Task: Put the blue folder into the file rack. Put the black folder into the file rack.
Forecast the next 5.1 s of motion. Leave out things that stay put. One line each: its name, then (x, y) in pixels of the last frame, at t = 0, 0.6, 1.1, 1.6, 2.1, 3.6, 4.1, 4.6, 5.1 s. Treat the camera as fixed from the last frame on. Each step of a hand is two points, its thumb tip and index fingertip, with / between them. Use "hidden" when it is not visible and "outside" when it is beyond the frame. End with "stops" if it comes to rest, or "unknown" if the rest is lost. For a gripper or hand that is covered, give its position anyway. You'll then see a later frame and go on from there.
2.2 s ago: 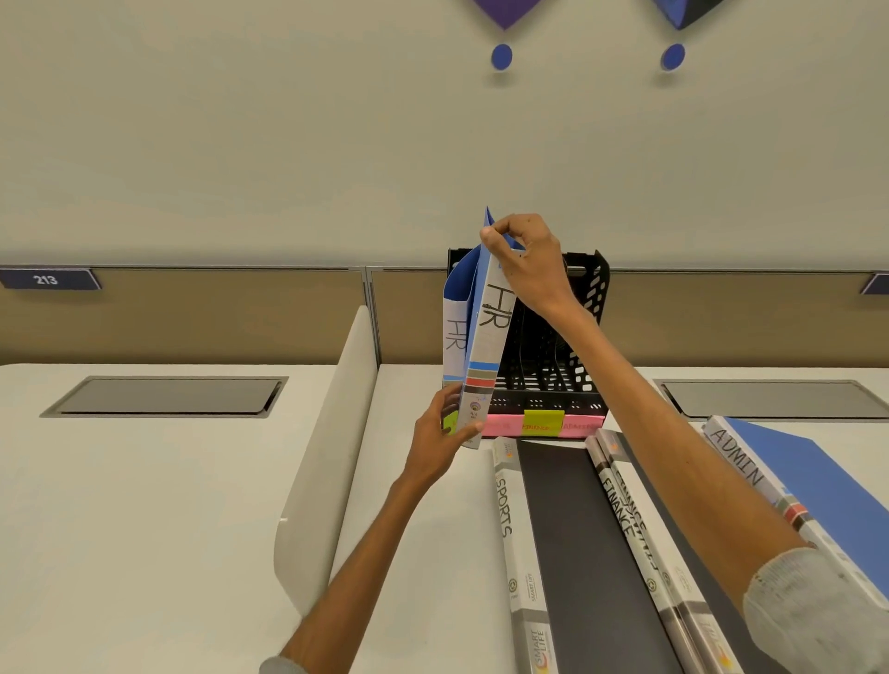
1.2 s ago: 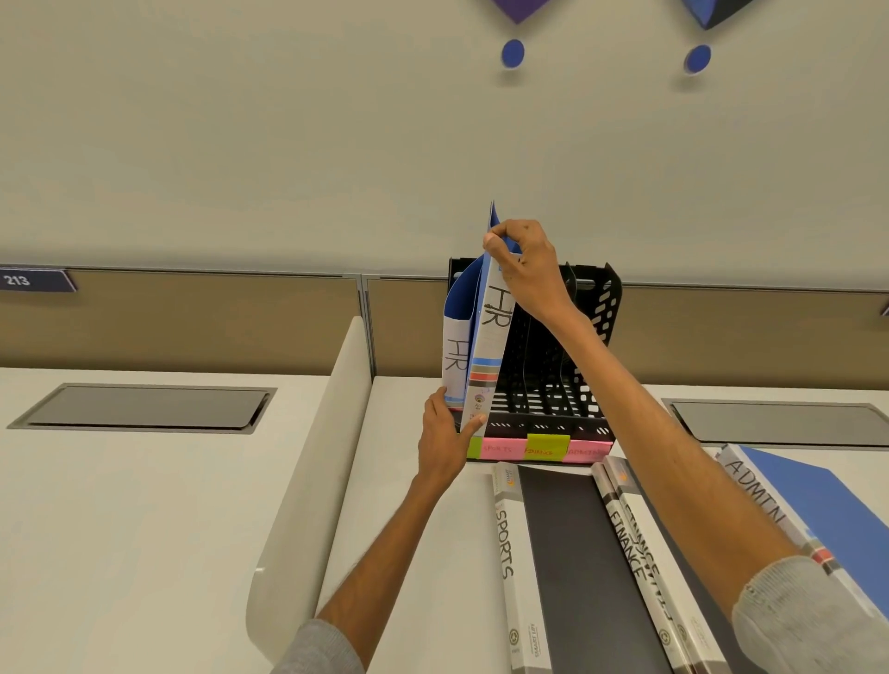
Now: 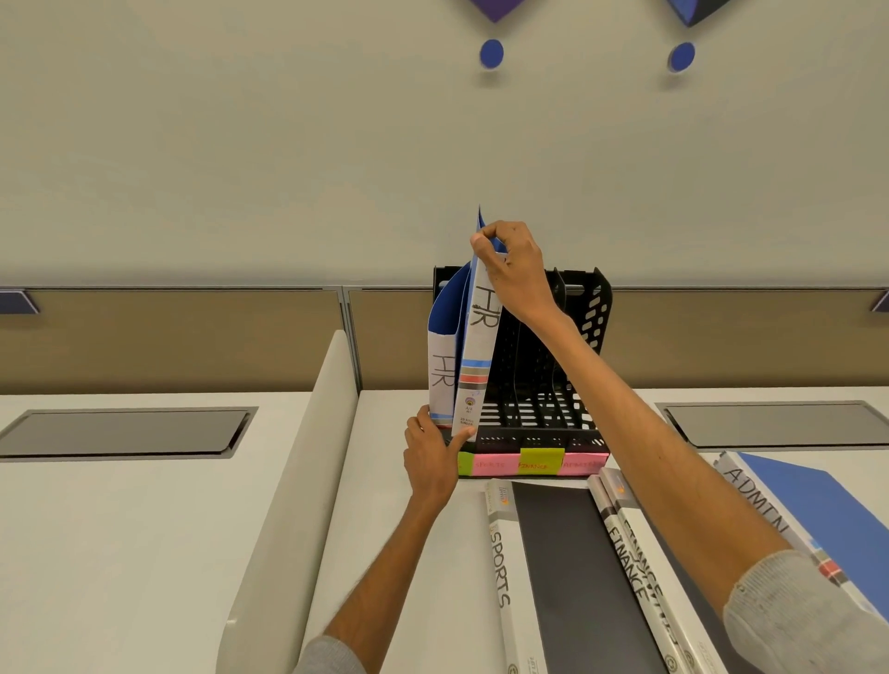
blue HR folder: (479, 328) (479, 323) (477, 322) (476, 325) (476, 325) (461, 360) stops
left hand: (471, 427)/(430, 410) (476, 420)/(433, 402) (469, 415)/(433, 404) (489, 414)/(428, 397) (479, 417)/(424, 399) (479, 443)/(426, 414) (466, 506)/(440, 488) (515, 577)/(482, 561) (551, 628)/(506, 619)
right hand: (479, 238)/(477, 248) (479, 237)/(480, 245) (477, 238)/(478, 245) (473, 243)/(475, 252) (479, 255)/(476, 260) (446, 304)/(445, 289) (517, 409)/(519, 399) (576, 526)/(571, 527) (578, 612)/(581, 570)

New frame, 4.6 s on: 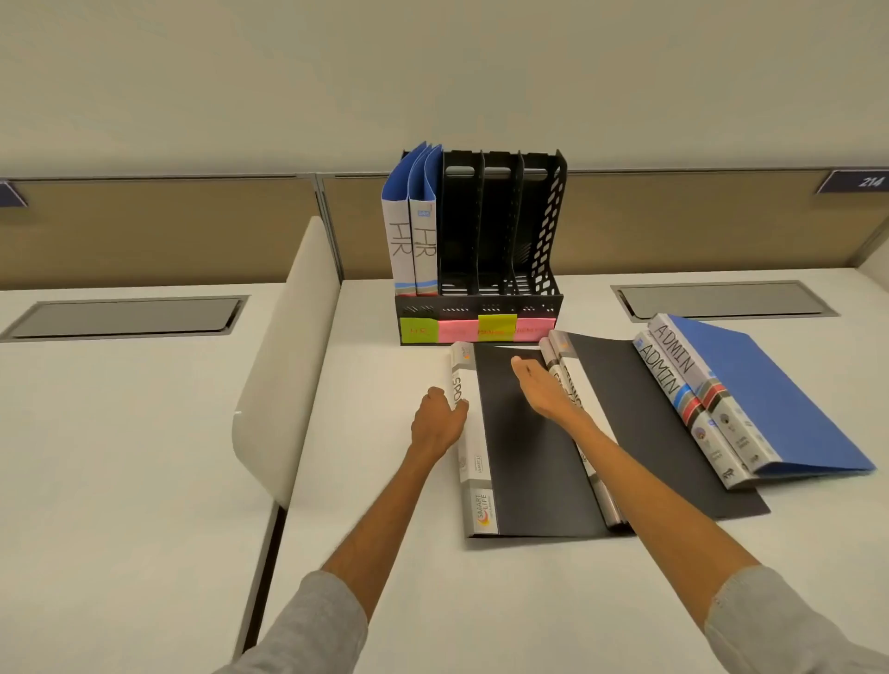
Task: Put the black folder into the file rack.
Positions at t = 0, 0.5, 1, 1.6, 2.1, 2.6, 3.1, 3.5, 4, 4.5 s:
black SPORTS folder: (517, 442) (517, 442) (501, 439) (508, 377) (510, 297) (499, 222) (478, 223) (473, 218) (471, 209) (468, 203)
left hand: (468, 401)/(444, 395) (494, 435)/(462, 434) (504, 425)/(474, 416) (549, 355)/(533, 334) (562, 313)/(540, 287) (540, 248)/(511, 228) (505, 283)/(481, 260) (484, 299)/(465, 270) (475, 287)/(455, 284) (458, 280)/(442, 296)
right hand: (517, 361)/(517, 369) (517, 425)/(524, 402) (518, 413)/(521, 394) (539, 254)/(535, 246) (545, 128)/(529, 148) (541, 21)/(522, 57) (512, 79)/(513, 89) (502, 69)/(501, 80) (488, 60)/(483, 70) (481, 67)/(479, 75)

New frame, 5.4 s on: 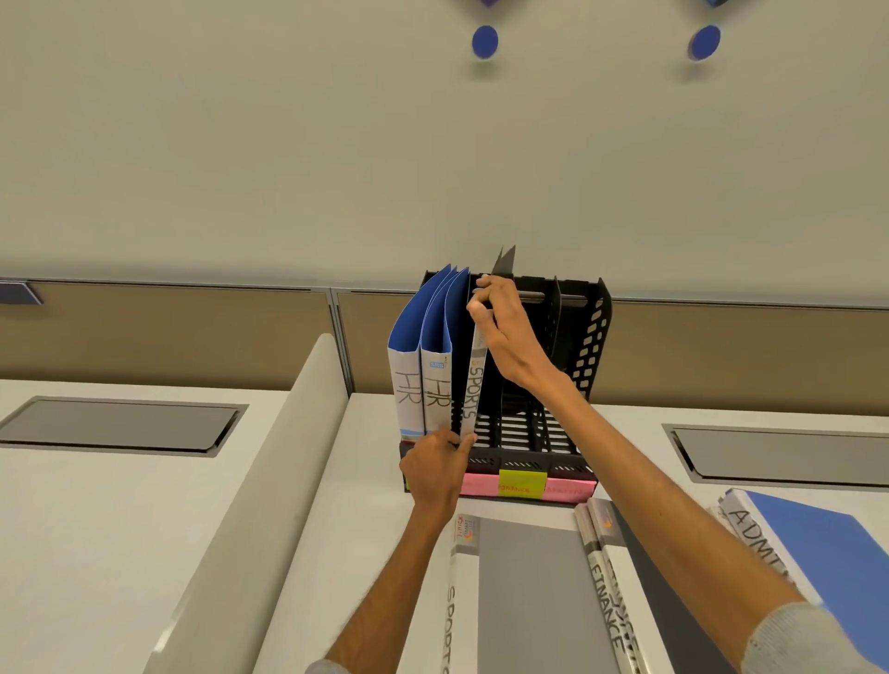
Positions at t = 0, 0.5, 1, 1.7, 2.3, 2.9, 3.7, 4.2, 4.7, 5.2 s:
grey SPORTS folder: (525, 598) (525, 598) (525, 598) (525, 598) (525, 598) (527, 579) (525, 430) (502, 384) (487, 379) (486, 365)
left hand: (476, 432)/(459, 438) (473, 438)/(458, 448) (463, 493)/(438, 480) (470, 589)/(431, 556) (495, 673)/(450, 648) (522, 602)/(491, 547) (556, 519)/(515, 458) (525, 451)/(497, 399) (498, 497)/(467, 439) (475, 463)/(447, 442)
right hand: (474, 305)/(472, 310) (470, 320)/(463, 295) (460, 364)/(484, 319) (522, 558)/(529, 537) (539, 628)/(543, 600) (544, 557)/(546, 546) (534, 322)/(553, 283) (520, 306)/(521, 264) (483, 296)/(482, 276) (488, 281)/(492, 264)

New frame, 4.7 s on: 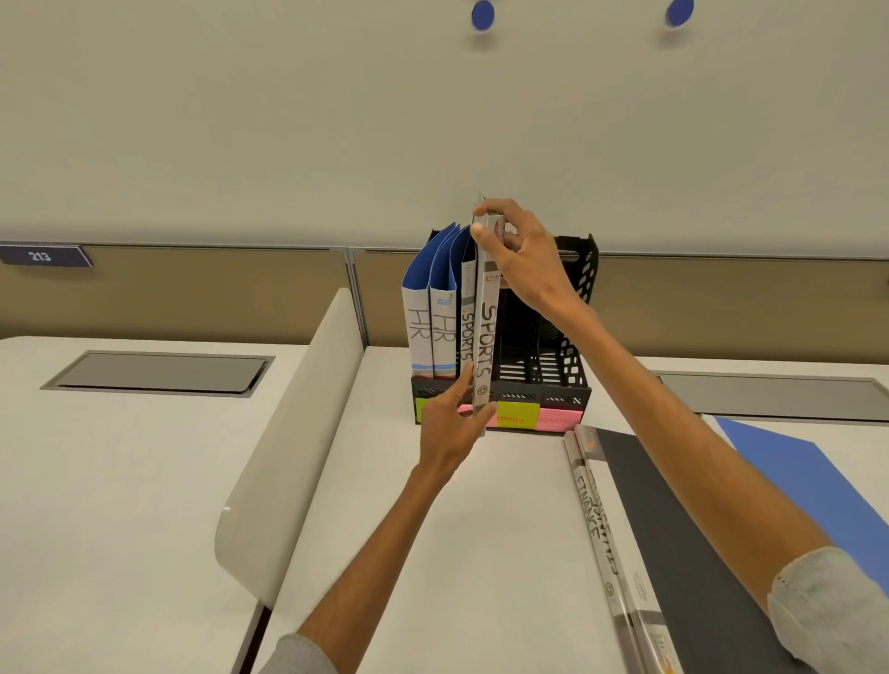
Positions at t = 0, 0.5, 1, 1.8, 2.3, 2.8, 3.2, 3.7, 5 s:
left hand: (494, 406)/(468, 361) (475, 387)/(452, 372) (475, 370)/(450, 375) (483, 381)/(455, 383) (496, 429)/(465, 418) (559, 477)/(533, 463) (631, 497)/(602, 478) (709, 506)/(678, 480) (664, 536)/(621, 507)
right hand: (477, 226)/(477, 212) (483, 220)/(487, 207) (476, 210)/(480, 199) (475, 280)/(487, 259) (528, 326)/(526, 334) (610, 418)/(602, 430) (709, 462)/(705, 463) (778, 484)/(774, 479) (687, 544)/(671, 507)

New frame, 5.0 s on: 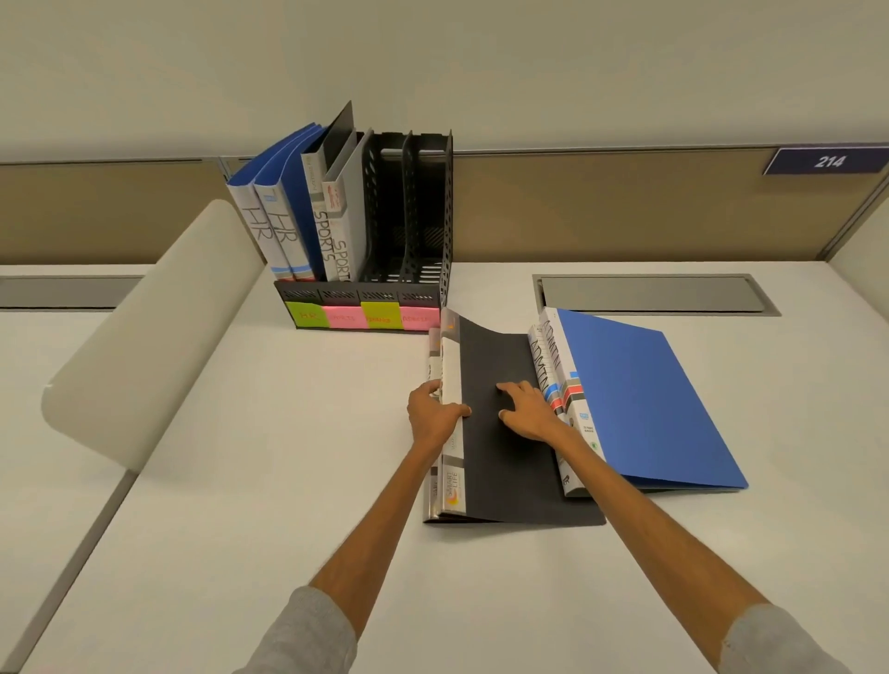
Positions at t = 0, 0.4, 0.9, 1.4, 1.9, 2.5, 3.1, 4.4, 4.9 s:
black FINANCE folder: (503, 424) (515, 408) (495, 335) (433, 280) (375, 216) (334, 154) (363, 177) (369, 213) (353, 210)
left hand: (471, 404)/(444, 384) (487, 384)/(469, 352) (499, 328)/(483, 283) (432, 296)/(410, 247) (376, 254)/(342, 201) (345, 201)/(307, 144) (367, 278)/(365, 252) (381, 270)/(357, 283) (364, 272)/(357, 276)
right hand: (501, 413)/(500, 385) (503, 355)/(508, 361) (496, 238)/(496, 252) (406, 100)/(420, 124) (321, 34)/(327, 34) outside (328, 47)/(323, 39) (335, 136)/(338, 126) (312, 140)/(336, 112)

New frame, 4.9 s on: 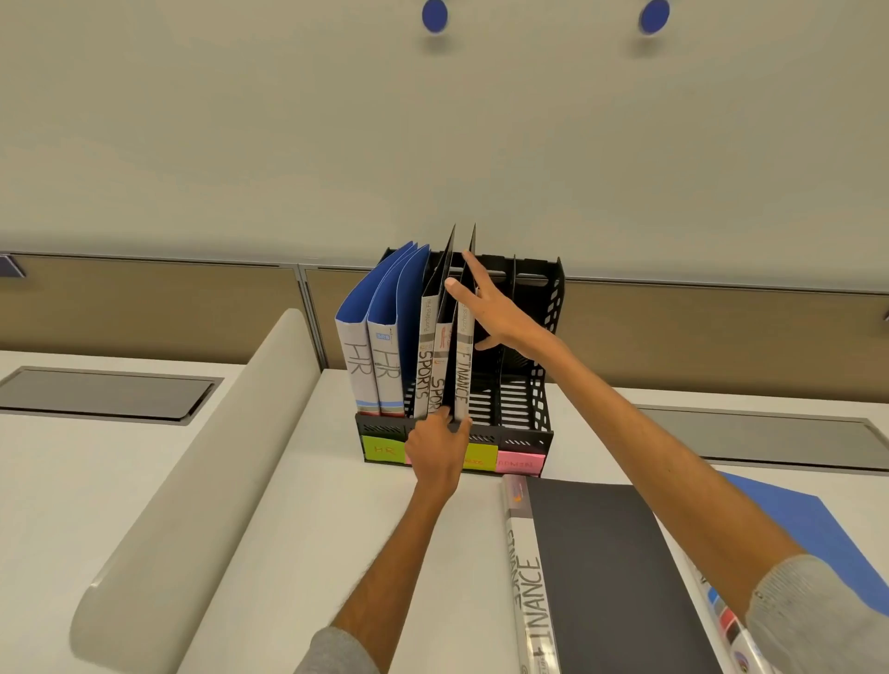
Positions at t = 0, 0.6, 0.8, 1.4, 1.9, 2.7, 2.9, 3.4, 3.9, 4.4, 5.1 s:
black FINANCE folder: (465, 347) (542, 400) stops
black FINANCE folder: (600, 580) (600, 580) (600, 580) (600, 580) (600, 610) (610, 561) (615, 528) (598, 452) (544, 376) (512, 339) (503, 322)
left hand: (468, 416)/(454, 415) (478, 477)/(454, 456) (489, 518)/(455, 489) (558, 618)/(501, 585) (575, 648)/(519, 606) (631, 587)/(581, 526) (667, 582)/(613, 510) (653, 563)/(625, 485) (598, 492)/(548, 421) (545, 436)/(506, 382) (492, 468)/(469, 433)
right hand: (448, 284)/(469, 250) (513, 338)/(508, 332) (522, 404)/(520, 401) (539, 546)/(559, 530) (534, 562)/(556, 540) (582, 444)/(600, 452) (608, 396)/(619, 392) (634, 333)/(633, 309) (620, 250)/(613, 214) (558, 223)/(558, 187) (536, 231)/(540, 206)

